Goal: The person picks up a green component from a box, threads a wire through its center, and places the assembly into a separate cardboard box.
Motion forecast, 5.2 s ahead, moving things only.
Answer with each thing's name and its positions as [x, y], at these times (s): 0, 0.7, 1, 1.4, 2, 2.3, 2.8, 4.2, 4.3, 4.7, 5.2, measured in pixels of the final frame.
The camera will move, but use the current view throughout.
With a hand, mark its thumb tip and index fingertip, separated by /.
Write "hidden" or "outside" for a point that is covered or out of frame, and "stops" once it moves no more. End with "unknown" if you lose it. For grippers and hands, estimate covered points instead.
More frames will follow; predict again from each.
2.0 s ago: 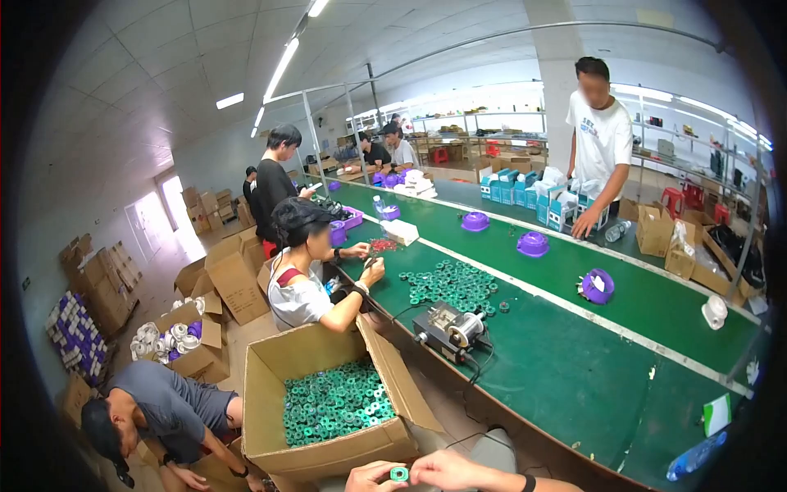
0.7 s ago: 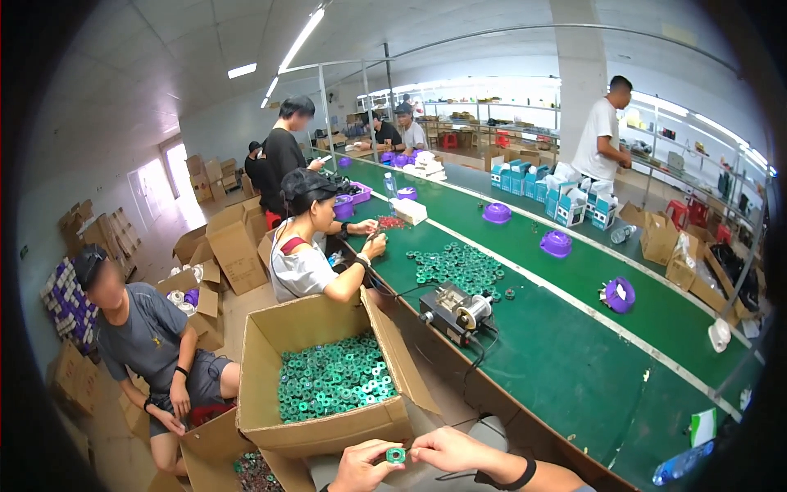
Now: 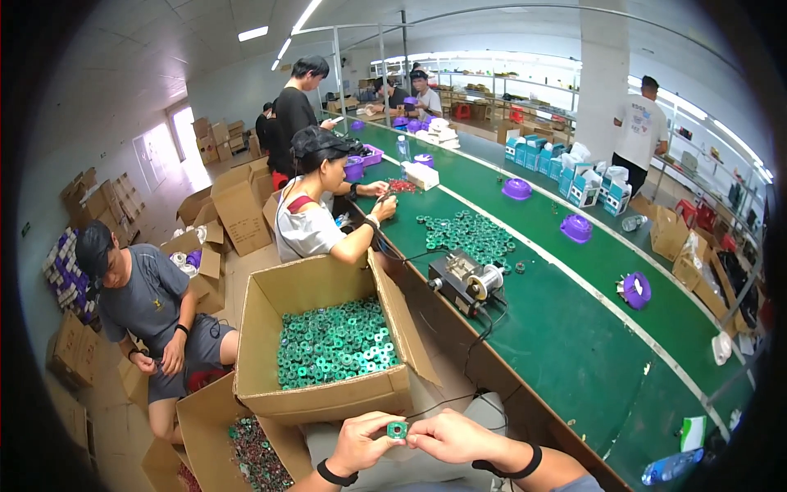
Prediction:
green ring component: [397, 430] [400, 434] [395, 437] [395, 435] [397, 435] [397, 436] [400, 437] [386, 435] [389, 439] [378, 432] [380, 429]
thin copper wire: hidden [413, 433] [406, 441] [408, 438] [409, 440] [410, 438] [409, 444] [398, 437] [402, 429] [390, 438] [393, 423]
left hand: [404, 439]/[401, 422] [404, 443]/[402, 427] [401, 444]/[399, 427] [401, 442]/[400, 425] [401, 443]/[399, 423] [401, 442]/[399, 423] [403, 443]/[401, 425] [391, 446]/[388, 428] [387, 444]/[384, 426] [381, 441]/[380, 423] [383, 438]/[380, 418]

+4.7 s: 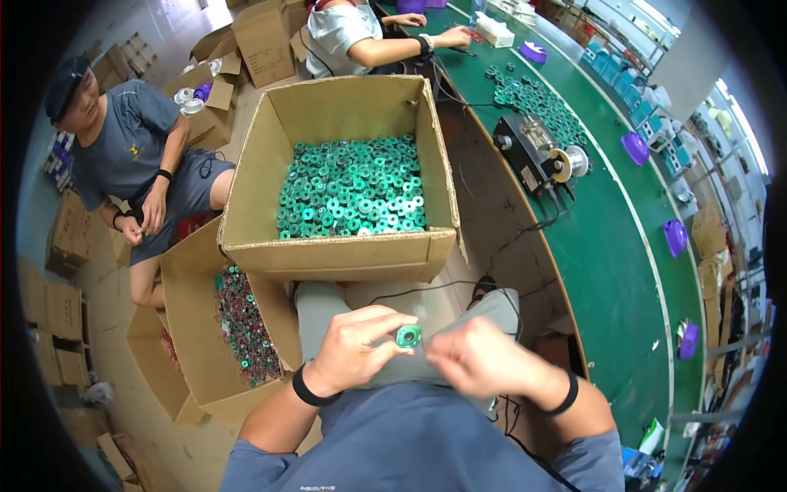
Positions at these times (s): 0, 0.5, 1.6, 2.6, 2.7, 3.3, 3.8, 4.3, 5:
thin copper wire: [425, 348] [434, 330] hidden [402, 360] [375, 371] hidden hidden hidden hidden
left hand: [411, 348]/[415, 324] [414, 344]/[417, 318] [363, 213]/[364, 208] [389, 370]/[393, 362] [353, 382]/[352, 376] [157, 377]/[164, 372] [221, 380]/[190, 323] [561, 281]/[566, 246] [564, 263]/[556, 260]
right hand: [440, 354]/[444, 355] [441, 351]/[445, 354] [464, 338]/[458, 342] [409, 365]/[402, 356] [392, 369]/[382, 351] [408, 379]/[400, 365] [623, 352]/[626, 330] [715, 250]/[715, 251] [677, 275]/[678, 272]

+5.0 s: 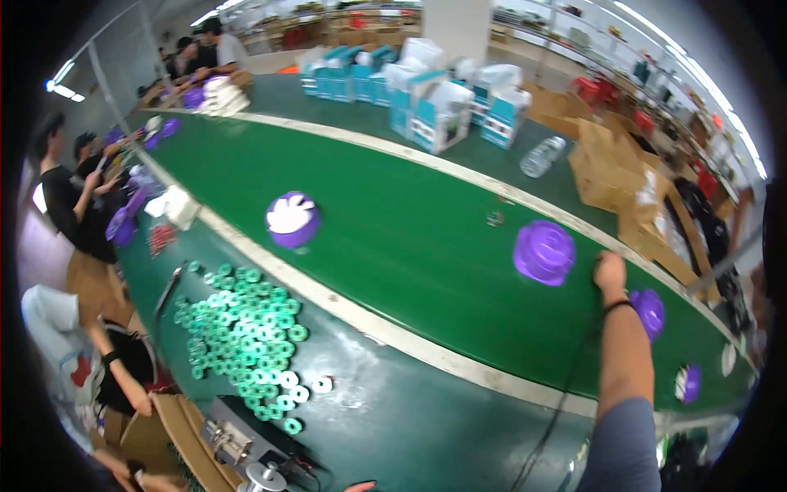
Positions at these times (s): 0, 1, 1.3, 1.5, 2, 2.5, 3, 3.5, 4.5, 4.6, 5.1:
handful of green wired components: [494, 219] [460, 232] [306, 175] [221, 150] [212, 163] hidden hidden hidden outside outside outside
left hand: outside/[373, 483] outside/[391, 478] outside outside outside outside outside outside outside outside outside
right hand: [603, 262]/[601, 255] [459, 212]/[457, 206] [302, 153]/[296, 155] [216, 134]/[215, 129] [207, 160]/[219, 144] [449, 304]/[445, 291] [472, 313]/[466, 306] [432, 354]/[425, 338] outside outside outside

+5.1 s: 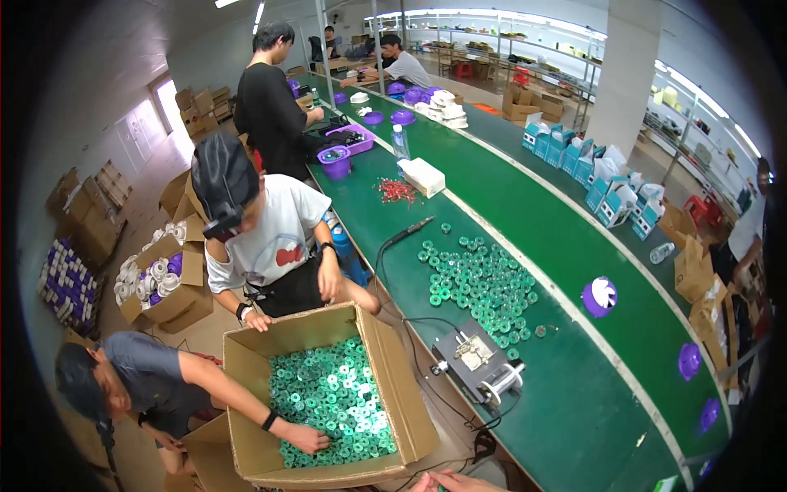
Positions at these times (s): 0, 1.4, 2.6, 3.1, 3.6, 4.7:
handful of green wired components: [440, 487] outside [396, 294] [387, 227] [381, 221] [381, 221]
left hand: [427, 474]/[456, 476] outside [390, 265]/[386, 264] [378, 213]/[375, 217] [365, 185]/[364, 192] unknown
right hand: outside/[432, 475] [630, 377]/[644, 367] [569, 421]/[582, 403] [568, 436]/[578, 416] [594, 388]/[611, 370] [557, 431]/[575, 408]

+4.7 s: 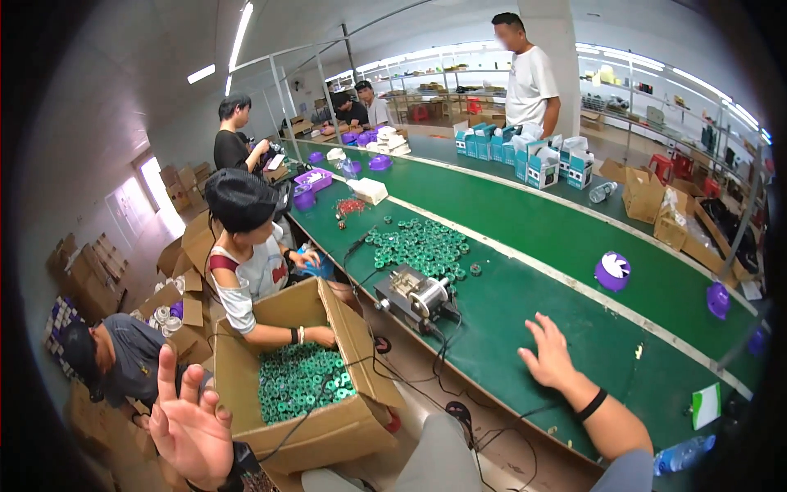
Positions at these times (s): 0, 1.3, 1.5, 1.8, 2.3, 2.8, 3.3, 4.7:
right hand: [522, 354]/[530, 324] [501, 378]/[516, 352] [551, 308]/[566, 291] [580, 290]/[596, 285] [440, 418]/[429, 401] [315, 394]/[305, 375] [304, 395]/[311, 376] outside/[289, 482]

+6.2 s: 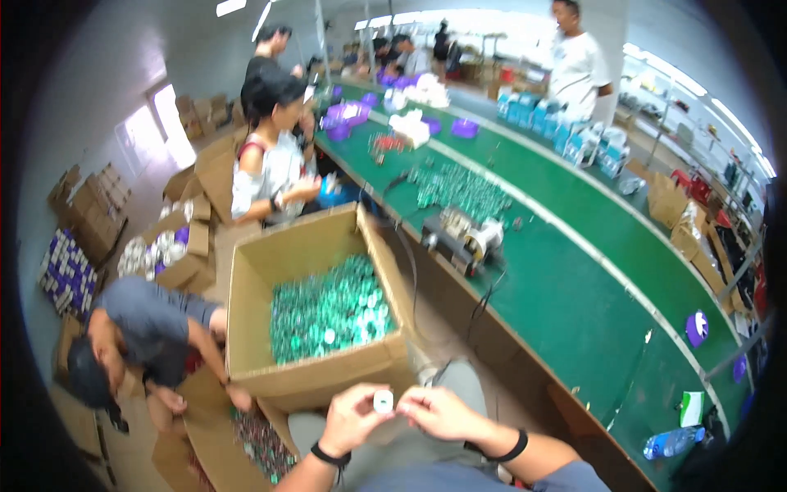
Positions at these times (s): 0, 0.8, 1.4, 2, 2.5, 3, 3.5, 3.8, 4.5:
green ring component: [384, 401] [378, 402] [367, 393] [380, 395] [374, 393] [378, 393] [377, 404] stops
right hand: [402, 407]/[402, 413] [394, 393]/[394, 397] [393, 390]/[393, 391] [399, 386]/[398, 391] [399, 390]/[399, 395] [402, 394]/[401, 399] [401, 404]/[402, 407] [399, 406]/[401, 409] [402, 400]/[403, 404]

